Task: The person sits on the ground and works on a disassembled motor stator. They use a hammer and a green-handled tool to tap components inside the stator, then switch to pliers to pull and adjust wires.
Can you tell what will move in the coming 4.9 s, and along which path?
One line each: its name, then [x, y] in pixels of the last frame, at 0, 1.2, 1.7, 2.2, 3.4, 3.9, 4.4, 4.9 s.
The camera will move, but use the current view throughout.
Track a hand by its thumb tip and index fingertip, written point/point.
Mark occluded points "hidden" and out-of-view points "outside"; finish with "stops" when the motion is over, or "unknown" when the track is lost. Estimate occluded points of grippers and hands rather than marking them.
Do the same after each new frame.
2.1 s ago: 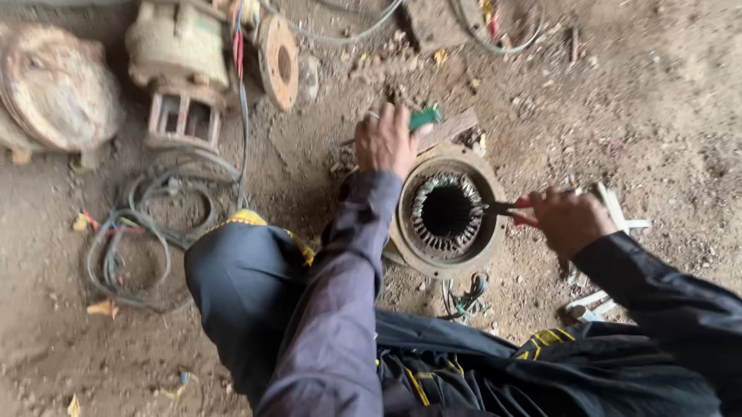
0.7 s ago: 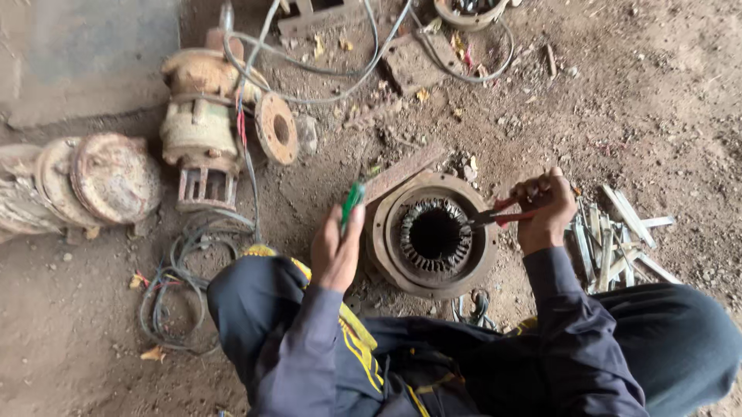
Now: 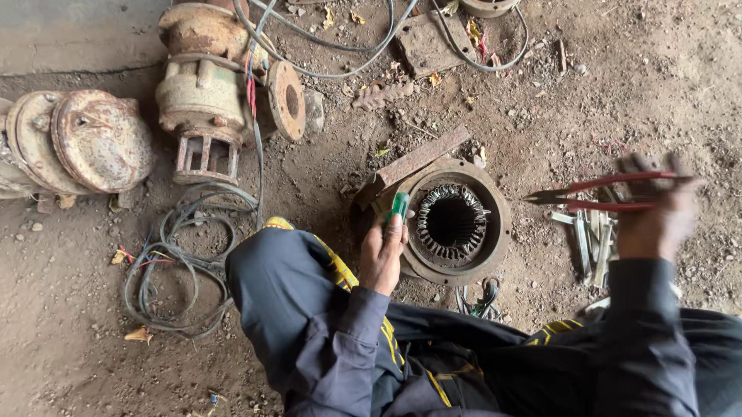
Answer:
green-handled screwdriver: [398, 211] [390, 235] [427, 211] [452, 196] [463, 202] [471, 197] [470, 205] [465, 214]
red-handled pliers: [597, 195] [531, 239] hidden hidden hidden [570, 268] [542, 294] [542, 294]
left hand: [395, 217]/[411, 214] [397, 226]/[394, 232] [432, 214]/[428, 205] [465, 198]/[451, 186] [482, 211]/[465, 191] [487, 208]/[471, 191] [487, 215]/[475, 199] [484, 224]/[472, 209]
right hand: [696, 178]/[671, 153] [478, 217]/[478, 213] [478, 219]/[477, 209] [481, 225]/[480, 211] [487, 231]/[486, 217] [570, 227]/[589, 215] [685, 307]/[686, 282] outside/[704, 348]

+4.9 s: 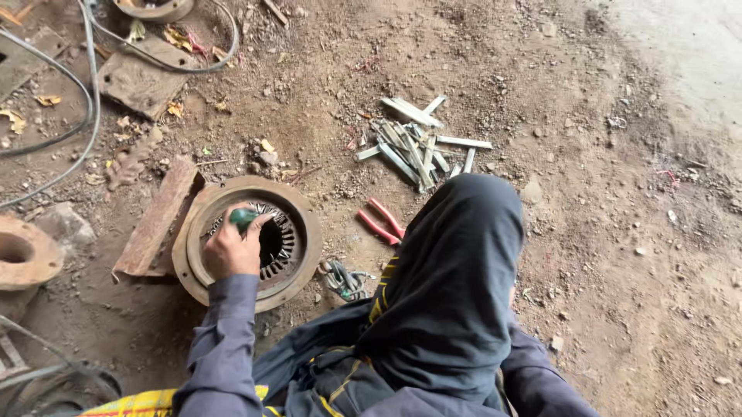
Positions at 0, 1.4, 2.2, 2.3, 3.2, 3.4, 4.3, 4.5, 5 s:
green-handled screwdriver: [242, 219] [259, 197] hidden hidden [73, 222] [97, 214] [137, 203] stops
red-handled pliers: [384, 225] [384, 225] [384, 225] [384, 225] [384, 225] [384, 225] [354, 217] [364, 195] [265, 161]
metal hammer: hidden [378, 173] [288, 223] [292, 221] [402, 203] [431, 204] [432, 220] stops
left hand: [267, 215]/[247, 209] [273, 196]/[247, 186] [282, 197]/[263, 201] [280, 199]/[256, 197] [79, 225]/[75, 231] [107, 211]/[85, 219] [137, 194]/[132, 210] [139, 193]/[126, 205] [141, 193]/[133, 208]
right hand: [521, 218]/[480, 193] [419, 248]/[420, 238] [341, 263]/[355, 258] [347, 262]/[361, 258] [414, 222]/[420, 231] [434, 214]/[439, 225] [354, 231]/[366, 194] [358, 190]/[370, 185] [287, 151]/[294, 133]

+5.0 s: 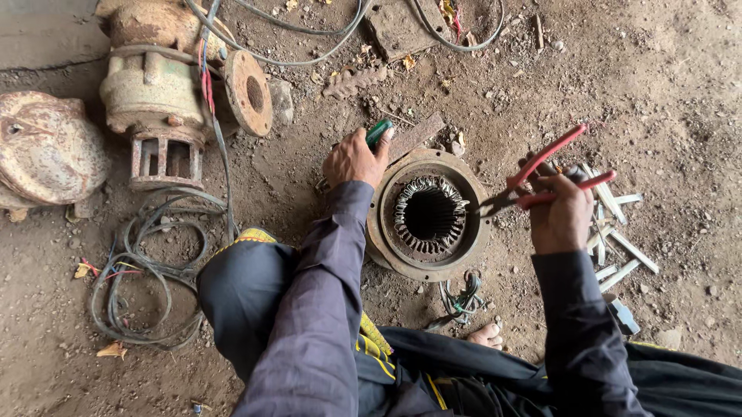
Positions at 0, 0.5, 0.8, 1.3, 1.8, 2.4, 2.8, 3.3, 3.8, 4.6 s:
green-handled screwdriver: [376, 134] [378, 134] [377, 134] [378, 131] [377, 130] [377, 132] [379, 130] [380, 122] [372, 125] [423, 253]
red-handled pliers: [539, 183] [480, 183] [452, 187] [427, 195] [384, 93] [443, 119] [436, 129] [600, 200] outside outside
thin pale insulation strip: hidden [459, 206] [459, 203] [459, 207] [453, 197] [463, 198] [466, 199] [498, 211] [528, 223] [487, 261]
left hand: [387, 134]/[363, 138] [387, 131]/[365, 137] [387, 131]/[364, 138] [388, 130]/[365, 136] [388, 129]/[365, 135] [387, 129]/[364, 136] [388, 130]/[367, 133] [391, 124]/[365, 114] [385, 131]/[361, 112] [432, 259]/[422, 249]
right hand: [547, 182]/[568, 172] [527, 181]/[533, 149] [510, 168]/[526, 166] [524, 168]/[507, 180] [529, 166]/[520, 164] [563, 158]/[562, 162] [573, 160]/[559, 158] [665, 126]/[644, 144] outside [731, 285]/[695, 241]

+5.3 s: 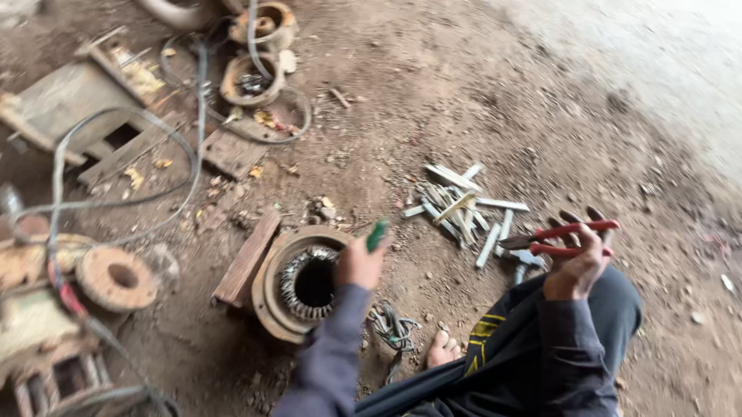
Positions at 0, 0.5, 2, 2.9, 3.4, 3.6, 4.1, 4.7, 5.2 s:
green-handled screwdriver: [374, 240] [216, 310] [226, 263] [248, 262] [379, 338] [397, 269] [366, 242] stops
red-handled pliers: [553, 241] [551, 251] [366, 258] [430, 270] [410, 252] stops
left hand: [385, 240]/[379, 250] [241, 302]/[240, 306] [224, 259]/[228, 270] [256, 269]/[254, 256] [369, 338]/[366, 332] [247, 277]/[238, 275] [232, 261]/[245, 265] stops
right hand: [585, 231]/[604, 215] [575, 234]/[578, 219] [365, 272]/[349, 252] [434, 255]/[440, 244] [398, 337]/[391, 324] [407, 261]/[414, 269] [370, 241]/[374, 236] [371, 239]/[375, 231] [372, 237]/[377, 230]

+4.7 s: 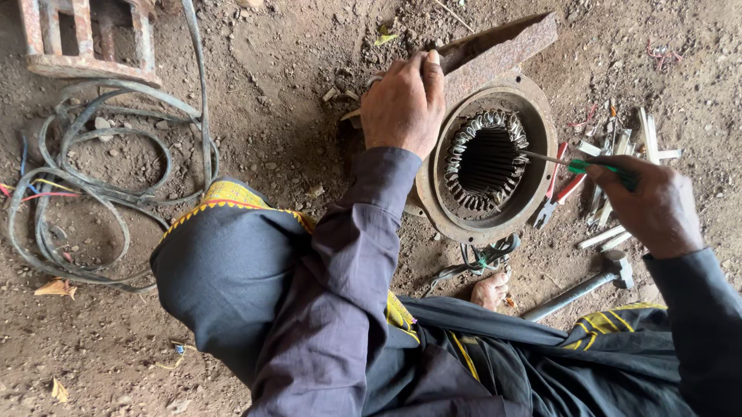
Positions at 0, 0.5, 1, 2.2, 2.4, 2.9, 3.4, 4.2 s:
green-handled screwdriver: [579, 167] [578, 164] [574, 146] [584, 164] [578, 163] [577, 148] [555, 159] [554, 154]
left hand: [435, 58]/[427, 72] [433, 58]/[427, 71] [431, 58]/[426, 76] [434, 57]/[429, 75] [434, 57]/[429, 75] [514, 87]/[520, 43] [480, 62]/[442, 76] [486, 62]/[457, 63]
right hand: [595, 172]/[600, 163] [595, 169]/[597, 161] [577, 131]/[585, 151] [578, 169]/[593, 158] [576, 166]/[591, 155] [564, 152]/[578, 143] [553, 166]/[556, 169] [557, 161]/[568, 172]

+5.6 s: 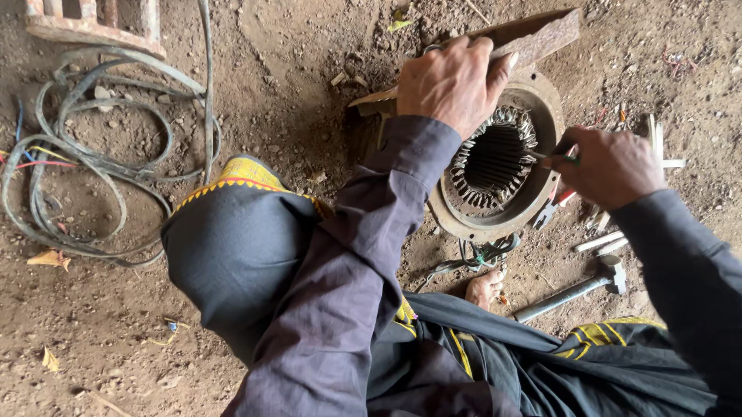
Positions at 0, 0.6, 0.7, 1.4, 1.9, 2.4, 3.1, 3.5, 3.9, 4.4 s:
green-handled screwdriver: [554, 159] [674, 149] [620, 169] [566, 228] [554, 234] [545, 186] [539, 132] [557, 149] [538, 152] hidden
left hand: [506, 63]/[476, 59] [504, 53]/[470, 62] [501, 54]/[466, 67] [483, 55]/[448, 64] [448, 7]/[414, 42] [443, 18]/[409, 44] [455, 24]/[420, 43] [462, 35]/[431, 53] [461, 33]/[440, 31] [507, 148]/[512, 132]
right hand: [544, 160]/[558, 158] [630, 163]/[638, 153] [617, 177]/[625, 166] [572, 241]/[567, 233] [554, 244]/[548, 226] [546, 184]/[539, 174] [530, 135]/[541, 131] [560, 151]/[554, 149] [545, 147]/[558, 163] [536, 124]/[550, 149]

